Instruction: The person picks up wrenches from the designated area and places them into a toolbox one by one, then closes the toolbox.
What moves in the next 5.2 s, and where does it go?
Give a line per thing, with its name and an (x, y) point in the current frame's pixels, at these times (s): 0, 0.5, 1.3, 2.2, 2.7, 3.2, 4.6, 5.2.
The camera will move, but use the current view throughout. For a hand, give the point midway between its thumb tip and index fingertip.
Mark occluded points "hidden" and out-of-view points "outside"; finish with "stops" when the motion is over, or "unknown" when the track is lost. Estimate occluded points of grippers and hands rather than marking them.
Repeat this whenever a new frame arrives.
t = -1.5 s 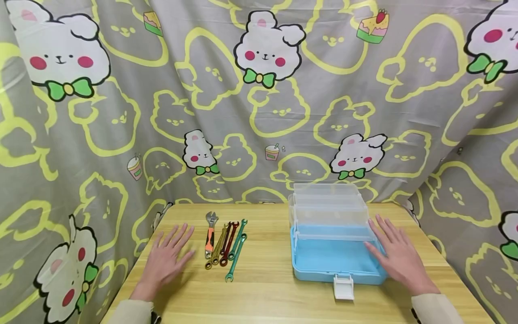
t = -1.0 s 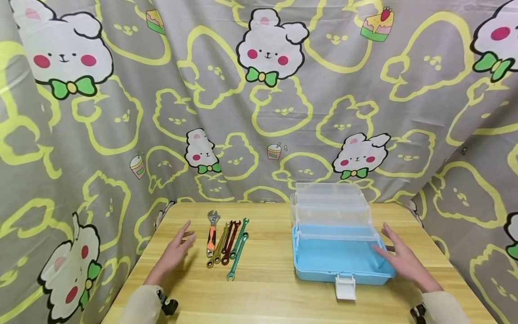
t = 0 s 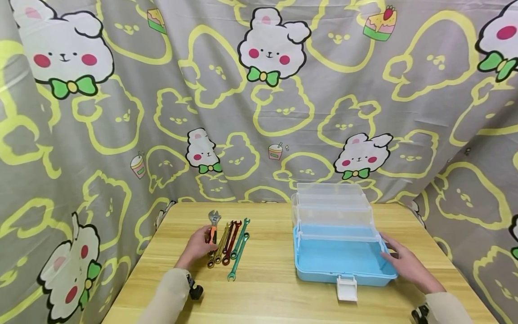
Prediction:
adjustable wrench with orange and black handle: (214, 233) (217, 233) (216, 229) (217, 222) (226, 222) (244, 226) (295, 227) (301, 227)
left hand: (213, 237) (214, 241) (213, 233) (212, 226) (220, 228) (236, 233) (293, 231) (298, 230)

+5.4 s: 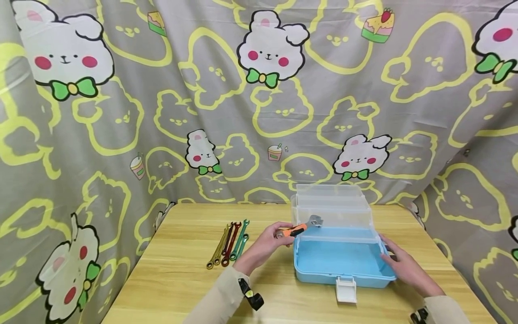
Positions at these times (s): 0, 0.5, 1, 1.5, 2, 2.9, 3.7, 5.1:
adjustable wrench with orange and black handle: (299, 229) (301, 224) (311, 222) (317, 220) (322, 220) (328, 220) stops
left hand: (295, 234) (291, 230) (300, 227) (305, 224) (310, 224) (313, 224) (311, 226) (290, 217)

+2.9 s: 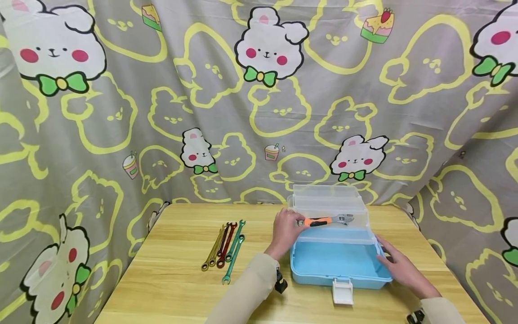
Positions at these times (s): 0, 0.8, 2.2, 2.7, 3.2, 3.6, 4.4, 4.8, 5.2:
gold combination wrench: (214, 248) (214, 248) (214, 248) (214, 248) (214, 248) (213, 246) (208, 242) (207, 235) (220, 228)
left hand: (310, 225) (308, 227) (287, 218) (226, 239) (207, 260) (206, 262) (201, 253) (198, 247) (208, 243)

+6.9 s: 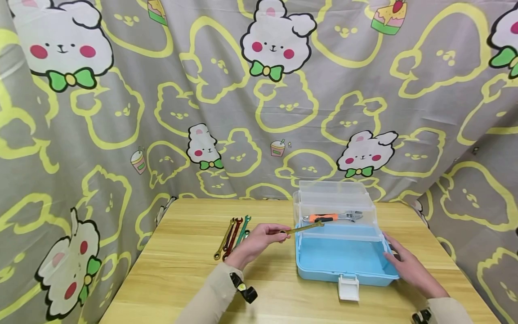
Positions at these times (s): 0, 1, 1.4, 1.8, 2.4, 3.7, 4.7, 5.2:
gold combination wrench: (302, 229) (316, 224) (322, 224) (327, 223) (330, 224) stops
larger green combination wrench: (244, 239) (244, 239) (244, 239) (244, 239) (244, 239) (244, 239) (237, 249) (247, 250)
left hand: (290, 234) (300, 227) (308, 228) (310, 226) (310, 227) (257, 241) (236, 270) (241, 270)

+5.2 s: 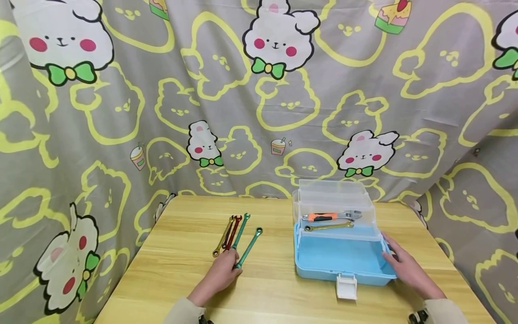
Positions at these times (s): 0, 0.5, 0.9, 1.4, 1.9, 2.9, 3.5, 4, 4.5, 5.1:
larger green combination wrench: (248, 248) (250, 248) (251, 246) (251, 247) (251, 236) (272, 227) (300, 225) (317, 231) (323, 231) (328, 229)
left hand: (240, 268) (240, 263) (242, 257) (239, 255) (237, 248) (257, 238) (286, 234) (303, 236) (308, 235) (311, 232)

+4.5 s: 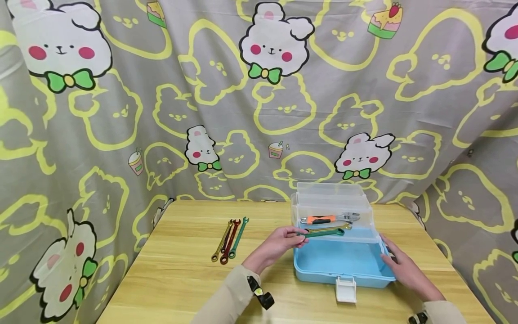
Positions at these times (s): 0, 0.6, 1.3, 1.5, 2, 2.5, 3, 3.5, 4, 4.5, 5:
larger green combination wrench: (321, 233) (326, 231) (335, 231) (338, 231) (342, 231) stops
smaller green combination wrench: (239, 237) (239, 237) (239, 237) (239, 237) (239, 237) (239, 237) (239, 237) (239, 237) (239, 235) (245, 237) (251, 239)
left hand: (307, 237) (310, 234) (319, 233) (320, 233) (323, 236) (324, 236) (321, 235) (275, 229) (235, 252) (238, 252) (240, 257)

